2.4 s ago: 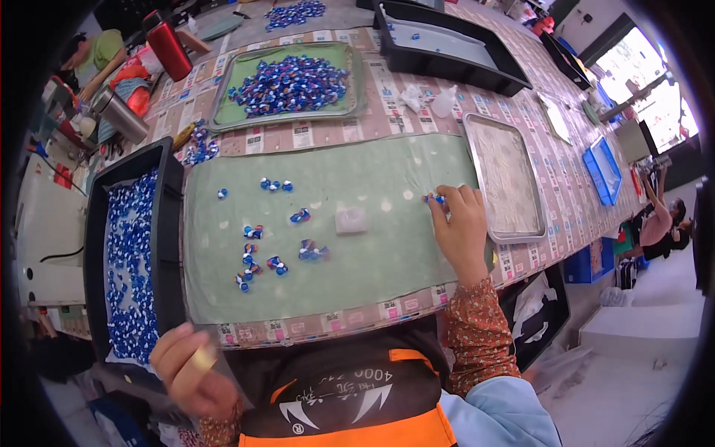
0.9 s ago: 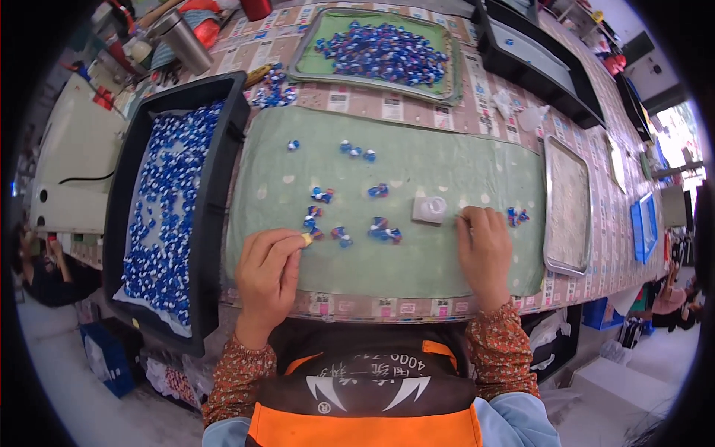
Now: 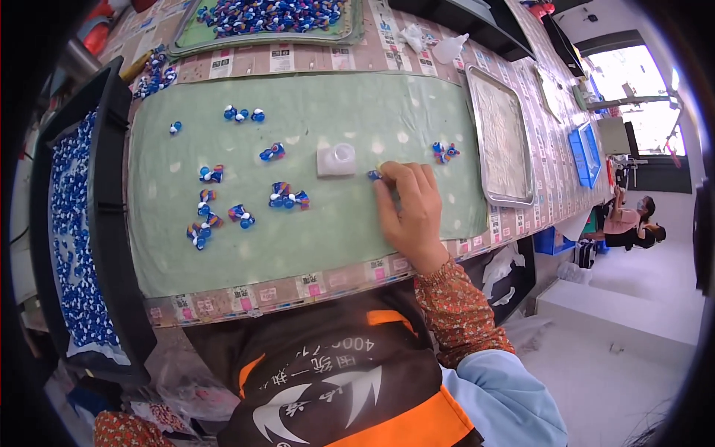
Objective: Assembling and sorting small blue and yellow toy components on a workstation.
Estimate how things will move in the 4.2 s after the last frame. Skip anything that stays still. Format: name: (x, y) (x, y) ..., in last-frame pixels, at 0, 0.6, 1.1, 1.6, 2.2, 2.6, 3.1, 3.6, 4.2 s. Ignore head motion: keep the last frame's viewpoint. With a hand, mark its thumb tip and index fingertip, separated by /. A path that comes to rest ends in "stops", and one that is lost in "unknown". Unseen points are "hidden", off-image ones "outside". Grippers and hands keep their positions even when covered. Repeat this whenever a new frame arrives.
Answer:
blue toy piece with white tip: (175, 127) (175, 127) (175, 127) (175, 127) (175, 127) (175, 126) (182, 162) stops
blue and red toy piece: (374, 175) (367, 171) (369, 172) (377, 176) (371, 173) (382, 163) (369, 153) (391, 145) (373, 159)
right hand: (385, 181)/(387, 168) (379, 177)/(380, 166) (378, 181)/(380, 163) (385, 185)/(385, 166) (379, 181)/(379, 165) (391, 172)/(391, 163) (379, 161)/(375, 144) (395, 158)/(395, 140) (379, 169)/(380, 150)

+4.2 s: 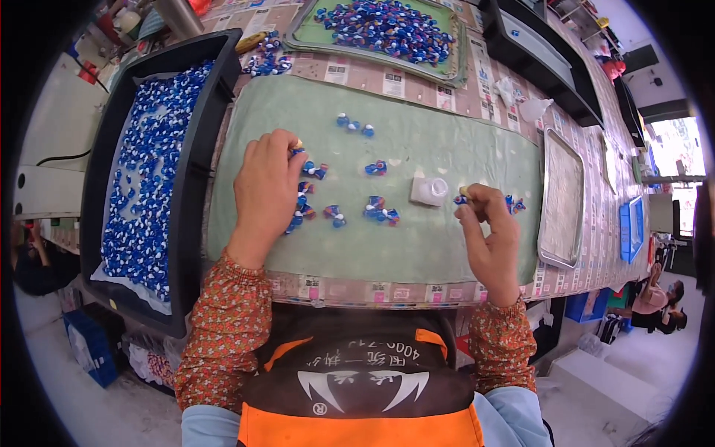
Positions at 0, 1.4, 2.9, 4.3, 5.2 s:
blue toy piece with white tip: (297, 152) (367, 234) (369, 260) (344, 236) (344, 236)
blue and red toy piece: (460, 200) (416, 232) (380, 260) (356, 236) (356, 236)
blue and red toy piece: hidden hidden hidden (504, 199) (465, 211)
left hand: (301, 158)/(292, 149) (360, 236)/(365, 232) (367, 266)/(365, 254) (299, 198)/(299, 190) (341, 122)/(337, 113)
right hand: (464, 209)/(468, 194) (424, 242)/(424, 223) (386, 266)/(389, 261) (512, 205)/(514, 197) (469, 219)/(471, 202)

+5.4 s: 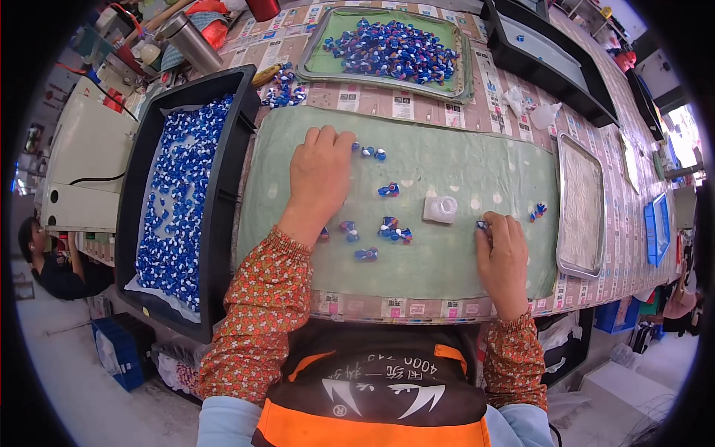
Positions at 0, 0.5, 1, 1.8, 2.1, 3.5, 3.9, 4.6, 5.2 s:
blue toy piece with white tip: (355, 146) (368, 174) (385, 212) (384, 249) (380, 253) (391, 264) (396, 267) (371, 249) hidden
blue and red toy piece: (481, 225) (483, 224) (468, 210) (460, 203) (408, 250) (402, 265) (405, 268) (382, 252) hidden
blue and red toy piece: hidden hidden hidden hidden hidden hidden hidden (520, 215) (463, 221)
left hand: (347, 153)/(348, 141) (352, 154)/(354, 144) (384, 218)/(379, 209) (386, 258)/(386, 244) (375, 256)/(379, 249) (391, 272)/(388, 261) (387, 273)/(386, 260) (355, 249)/(358, 235) (359, 159)/(361, 146)
right hand: (484, 231)/(488, 218) (487, 231)/(489, 219) (474, 217)/(474, 201) (470, 209)/(466, 190) (418, 258)/(412, 240) (407, 272)/(409, 265) (448, 256)/(448, 246) (524, 219)/(527, 213) (469, 228)/(476, 218)

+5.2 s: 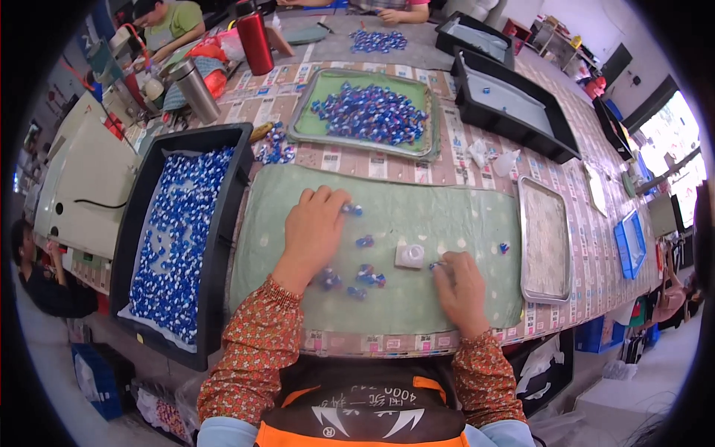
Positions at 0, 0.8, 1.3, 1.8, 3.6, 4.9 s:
blue toy piece with white tip: (346, 208) (314, 212) (323, 273) (340, 290) (358, 290) (365, 303)
blue and red toy piece: (433, 266) (425, 261) (424, 260) (426, 260) (416, 264) (373, 303)
left hand: (340, 215)/(342, 203) (300, 208)/(307, 202) (320, 272)/(323, 259) (336, 290)/(339, 280) (356, 295)/(357, 290) (365, 310)/(361, 301)
right hand: (439, 271)/(445, 262) (424, 269)/(432, 258) (424, 270)/(431, 260) (428, 268)/(434, 263) (420, 274)/(419, 257) (378, 308)/(378, 303)

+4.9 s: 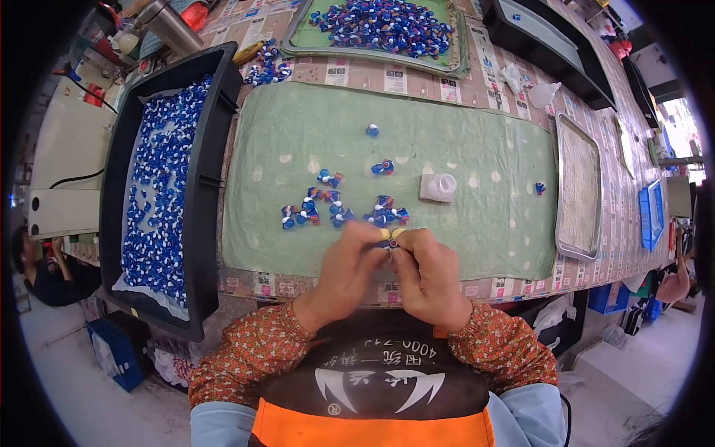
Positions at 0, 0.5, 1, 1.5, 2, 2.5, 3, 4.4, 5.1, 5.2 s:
blue toy piece with white tip: (382, 244) (386, 241) (358, 237) (350, 221) hidden hidden hidden hidden hidden hidden
blue and red toy piece: (392, 244) (397, 242) (369, 237) (362, 223) hidden hidden hidden hidden hidden hidden
blue and red toy piece: (540, 188) (540, 188) (539, 185) (538, 182) (480, 204) (469, 205) (481, 202) hidden hidden (492, 179)
left hand: (381, 251)/(377, 240) (384, 250)/(383, 235) (355, 245)/(350, 230) (334, 228)/(335, 215) (314, 182)/(314, 170) (357, 125)/(351, 122) (383, 139)/(382, 121) (376, 189)/(361, 180) (365, 203)/(357, 191) (361, 207)/(353, 196)
right hand: (398, 250)/(398, 244) (403, 249)/(403, 240) (531, 199)/(535, 188) (538, 186)/(542, 182) (491, 206)/(489, 196) (485, 196)/(486, 190) (485, 198)/(488, 188) (484, 171)/(492, 155) (483, 187)/(489, 176) (482, 190)/(488, 179)

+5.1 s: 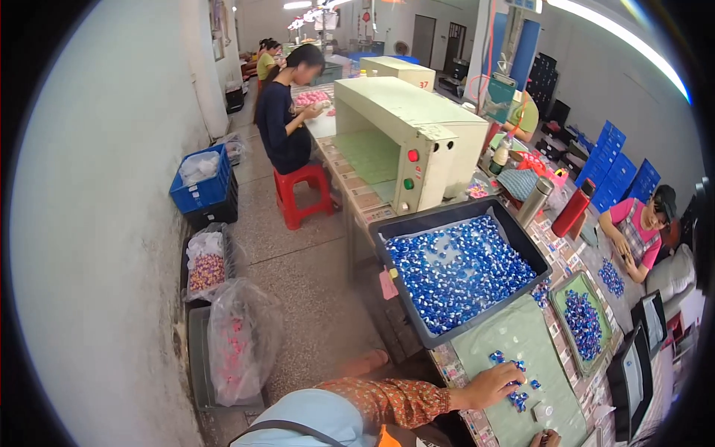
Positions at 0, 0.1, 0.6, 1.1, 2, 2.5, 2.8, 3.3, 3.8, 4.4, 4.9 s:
blue toy piece with white tip: hidden hidden (510, 381) (505, 382) (519, 413) (520, 409) (519, 411) (521, 408) (523, 407) (523, 404) (514, 413)
blue and red toy piece: hidden (543, 434) (536, 439) (535, 438) (538, 435) (547, 421) (547, 414) (552, 412) (534, 417) (522, 411) (517, 417)
left hand: (514, 388)/(519, 380) (511, 388)/(515, 381) (504, 390)/(508, 379) (496, 389)/(498, 381) (509, 417)/(512, 411) (510, 413)/(514, 406) (510, 415)/(515, 408) (515, 413)/(517, 407) (516, 410)/(517, 406) (516, 405)/(515, 404) (504, 416)/(508, 411)
right hand: (536, 435)/(542, 433) (535, 436)/(541, 434) (530, 439)/(537, 436) (530, 442)/(537, 438) (538, 438)/(542, 434) (545, 427)/(553, 419) (545, 421)/(552, 411) (552, 419)/(558, 411) (533, 424)/(540, 415) (519, 419)/(527, 412) (513, 422)/(519, 421)

